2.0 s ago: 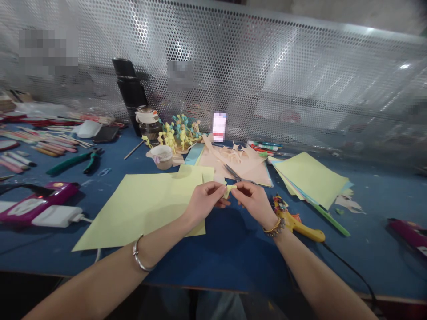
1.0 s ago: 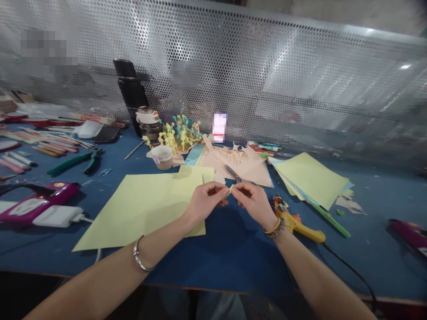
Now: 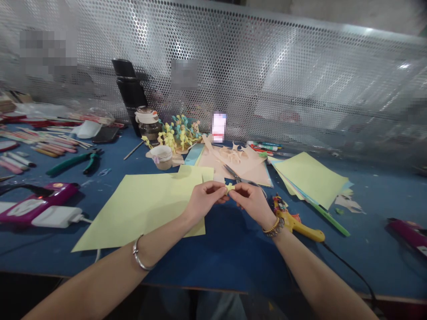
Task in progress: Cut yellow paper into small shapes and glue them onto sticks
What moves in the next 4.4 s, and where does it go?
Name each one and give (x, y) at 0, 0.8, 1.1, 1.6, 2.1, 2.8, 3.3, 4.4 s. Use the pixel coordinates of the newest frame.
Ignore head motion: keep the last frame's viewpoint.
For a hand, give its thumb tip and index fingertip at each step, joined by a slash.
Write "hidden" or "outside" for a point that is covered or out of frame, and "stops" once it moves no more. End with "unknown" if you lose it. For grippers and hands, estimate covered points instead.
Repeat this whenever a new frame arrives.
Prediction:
right hand: (229, 192)/(231, 195) (232, 187)/(235, 196) (233, 186)/(235, 195) (234, 186)/(235, 194) (234, 188)/(233, 192) (236, 185)/(236, 195) (228, 195)/(230, 197) (228, 192)/(229, 197)

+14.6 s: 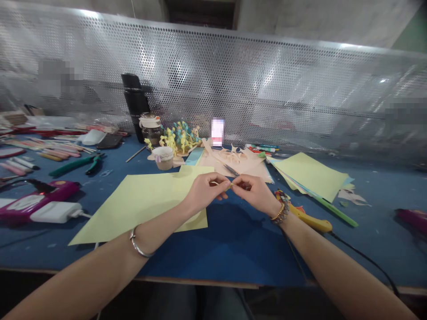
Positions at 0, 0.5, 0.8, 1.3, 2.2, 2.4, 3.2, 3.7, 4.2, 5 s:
right hand: (232, 187)/(232, 191) (232, 185)/(232, 189) (232, 185)/(233, 188) (234, 181)/(235, 189) (233, 182)/(234, 187) (236, 177)/(238, 190) (232, 184)/(234, 188) (238, 175)/(237, 186) (234, 180)/(234, 186) (232, 182)/(233, 187)

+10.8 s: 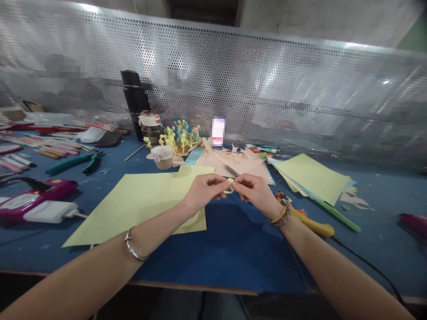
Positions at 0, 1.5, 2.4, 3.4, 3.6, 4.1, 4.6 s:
narrow yellow paper strip: (230, 186) (234, 204) (215, 165) (216, 168) (217, 164) (231, 182) (231, 182)

